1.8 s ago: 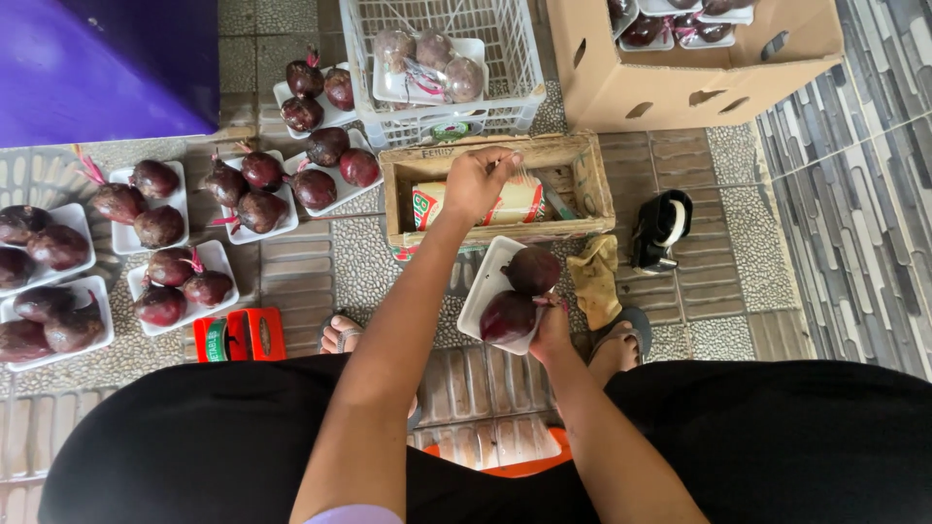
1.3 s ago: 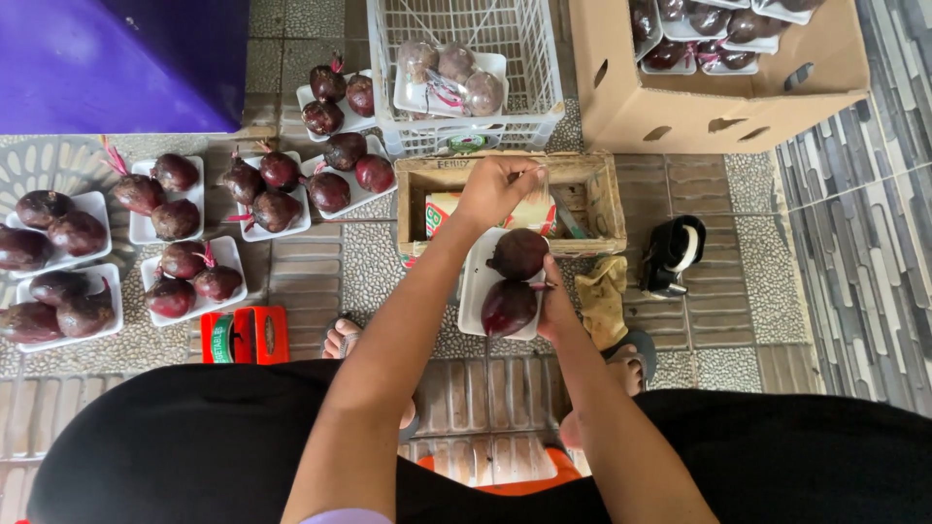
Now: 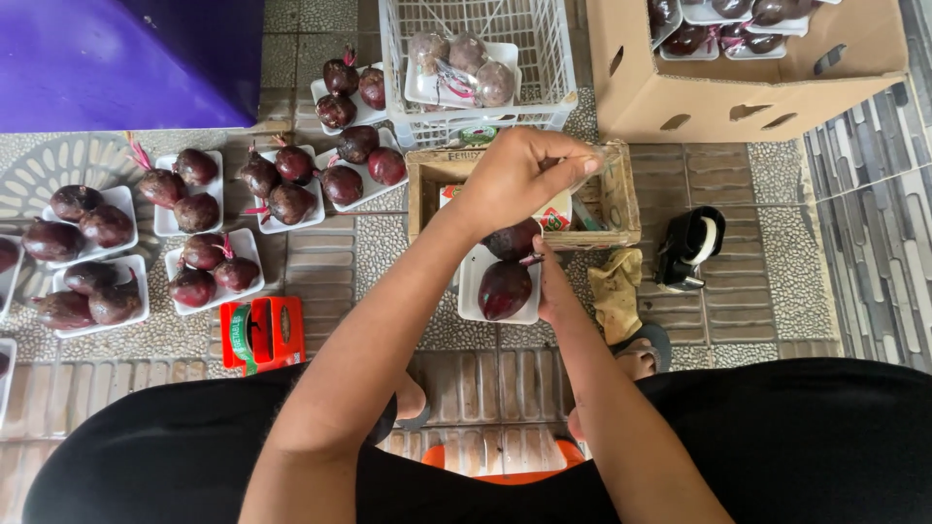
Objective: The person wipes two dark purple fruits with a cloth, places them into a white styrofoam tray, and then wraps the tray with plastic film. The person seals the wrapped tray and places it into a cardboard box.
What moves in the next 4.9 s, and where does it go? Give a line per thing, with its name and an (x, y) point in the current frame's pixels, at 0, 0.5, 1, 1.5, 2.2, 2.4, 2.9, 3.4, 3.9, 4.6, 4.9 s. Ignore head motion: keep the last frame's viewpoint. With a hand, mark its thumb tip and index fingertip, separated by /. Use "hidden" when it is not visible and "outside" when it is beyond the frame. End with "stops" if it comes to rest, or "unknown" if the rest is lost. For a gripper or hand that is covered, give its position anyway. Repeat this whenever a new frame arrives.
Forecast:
white foam tray with two dark purple fruits: (501, 277) (502, 287) (507, 258) (497, 265) (499, 263) (502, 261) (496, 255) (492, 266) (500, 281) (496, 298) (501, 323)
roll of plastic film: (505, 208) (467, 200) (499, 205) stops
left hand: (590, 159)/(606, 159) (615, 201)/(632, 205) (512, 445)/(513, 453) (472, 337)/(473, 344) (469, 344)/(488, 318) (414, 348)/(439, 338) (390, 301)/(388, 300) (463, 277)/(470, 290) (460, 241)/(459, 261) (461, 269)/(459, 276) (468, 293)/(465, 307)
right hand: (535, 238)/(511, 253) (540, 224)/(519, 238) (542, 218)/(510, 250) (530, 226)/(515, 258) (522, 213)/(496, 247) (540, 224)/(512, 239) (533, 215)/(501, 233) (515, 228)/(493, 257) (530, 251)/(521, 264) (578, 250)/(567, 228) (583, 201)/(586, 190)

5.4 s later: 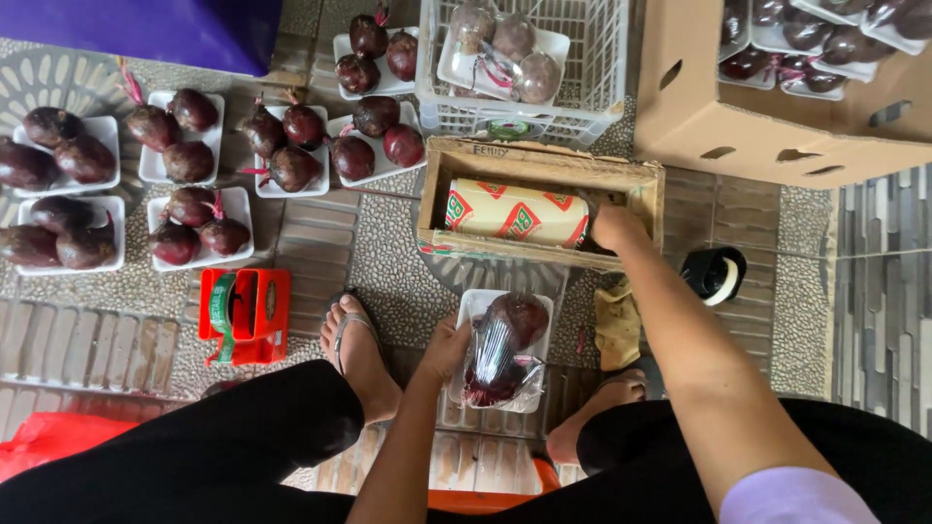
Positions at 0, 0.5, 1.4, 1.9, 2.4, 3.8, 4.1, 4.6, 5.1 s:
green utility knife: (594, 213) (624, 222) (498, 244) (579, 257) (568, 249) (645, 197) (636, 207) (633, 231) (625, 224)
right hand: (596, 228)/(604, 211) (630, 228)/(622, 221) (523, 259)/(504, 242) (603, 269)/(588, 250) (583, 253)/(592, 250) (657, 208)/(656, 238) (652, 215)/(648, 247) (641, 242)/(655, 243) (626, 238)/(638, 236)

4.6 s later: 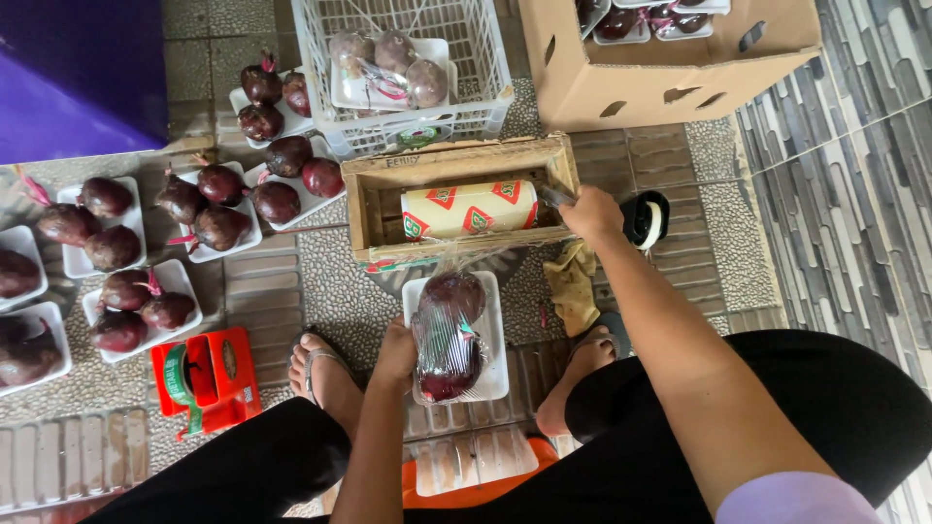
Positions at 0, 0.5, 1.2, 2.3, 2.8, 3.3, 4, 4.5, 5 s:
white foam tray with two dark purple fruits: (454, 336) (468, 351) (511, 428) (512, 512) (512, 514) (511, 519) outside (513, 518) (508, 518)
left hand: (432, 313)/(437, 322) (436, 333)/(436, 339) (440, 412)/(457, 399) (485, 345)/(489, 358) (412, 319)/(424, 332) (446, 430)/(482, 458) (453, 410)/(476, 439) (453, 412)/(478, 437) (403, 368)/(438, 390)
right hand: (563, 203)/(578, 201) (552, 203)/(564, 199) (575, 381)/(539, 379) (515, 343)/(499, 383) (525, 347)/(504, 390) (519, 350)/(501, 401) (559, 363)/(593, 408) (550, 345)/(541, 390) (534, 362)/(573, 405)

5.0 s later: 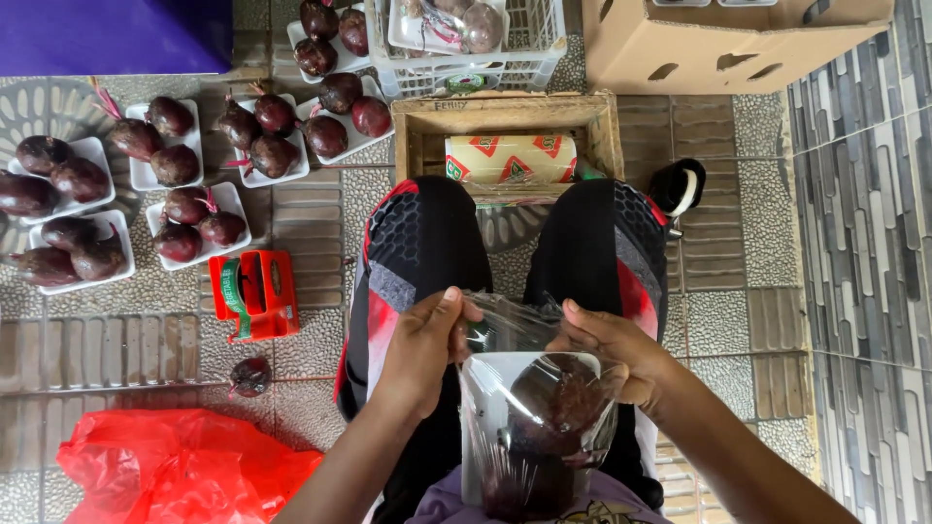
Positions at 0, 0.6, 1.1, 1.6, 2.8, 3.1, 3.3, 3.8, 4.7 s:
white foam tray with two dark purple fruits: (532, 432) (528, 429) (536, 437) (538, 433) (506, 446) (504, 449) (502, 451) (519, 449) (475, 458)
left hand: (449, 295)/(479, 317) (466, 307)/(472, 328) (478, 342)/(474, 362) (474, 346)/(474, 366) (467, 456)/(462, 464) (442, 496)/(436, 514) (455, 334)/(450, 339) (528, 521)/(533, 407) (445, 482)/(456, 387)
right hand: (566, 305)/(599, 345) (561, 319)/(588, 342) (564, 327)/(570, 354) (560, 323)/(570, 345) (514, 407)/(508, 420) (561, 418)/(559, 431) (539, 431)/(539, 445) (544, 426)/(549, 441) (527, 427)/(545, 447)

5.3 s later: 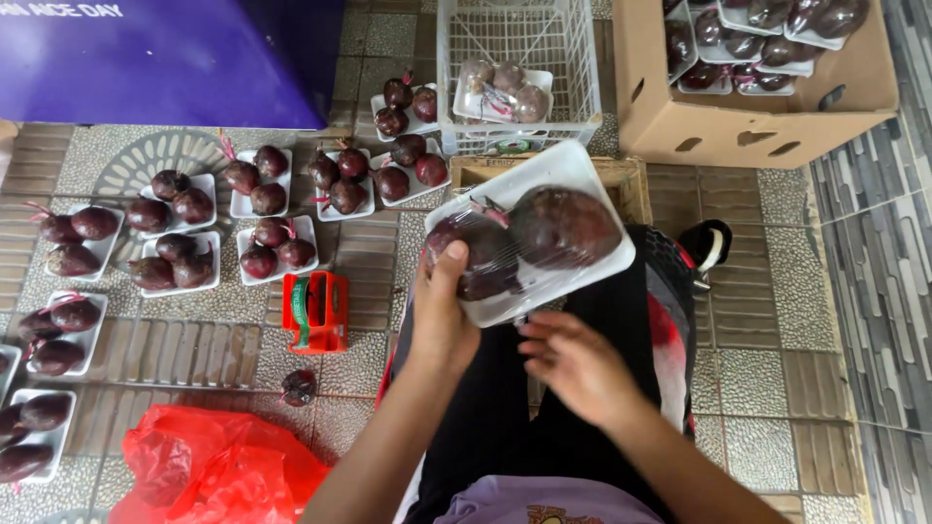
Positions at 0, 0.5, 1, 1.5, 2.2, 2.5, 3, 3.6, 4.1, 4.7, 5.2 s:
white foam tray with two dark purple fruits: (529, 233) (567, 254) (559, 271) (562, 327) (553, 377) (554, 390) (553, 407) (563, 410) (567, 414) stops
left hand: (461, 239)/(461, 227) (517, 265)/(502, 254) (519, 289)/(500, 274) (498, 313)/(547, 324) (492, 338)/(518, 354) (494, 355)/(525, 366) (488, 361)/(534, 379) (501, 378)/(543, 388) (505, 389)/(546, 389) (551, 316)/(542, 328) (516, 247)/(499, 273)
right hand: (551, 339)/(538, 318) (564, 298)/(561, 288) (634, 290)/(594, 276) (627, 293)/(592, 299) (622, 352)/(561, 362) (619, 354)/(566, 368) (645, 350)/(607, 346) (584, 306)/(567, 325) (578, 323)/(554, 347) (566, 327)/(551, 346) (575, 324)/(554, 351)

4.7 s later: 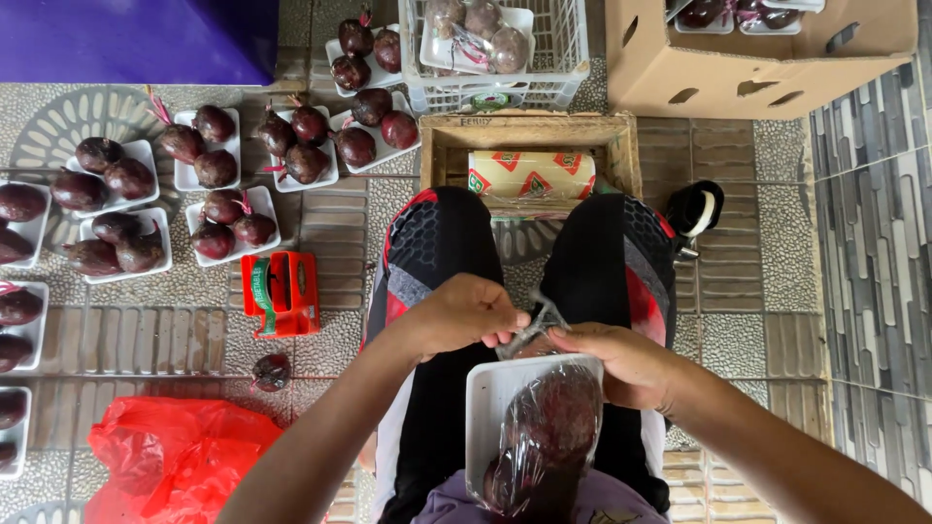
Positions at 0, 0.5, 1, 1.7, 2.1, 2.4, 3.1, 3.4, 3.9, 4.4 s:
left hand: (524, 322)/(515, 333) (485, 245)/(467, 270) (503, 333)/(507, 347) (497, 347)/(487, 372) (494, 335)/(510, 348) (511, 358)/(522, 373) (513, 373)/(529, 393) (508, 383)/(512, 390) (510, 373)/(516, 390) (486, 353)/(508, 386)
right hand: (541, 334)/(525, 352) (550, 330)/(528, 358) (543, 337)/(523, 361) (551, 340)/(525, 369) (553, 336)/(525, 359) (560, 331)/(554, 357) (616, 316)/(644, 358) (588, 326)/(614, 360) (545, 357)/(551, 371) (535, 367)/(527, 378)

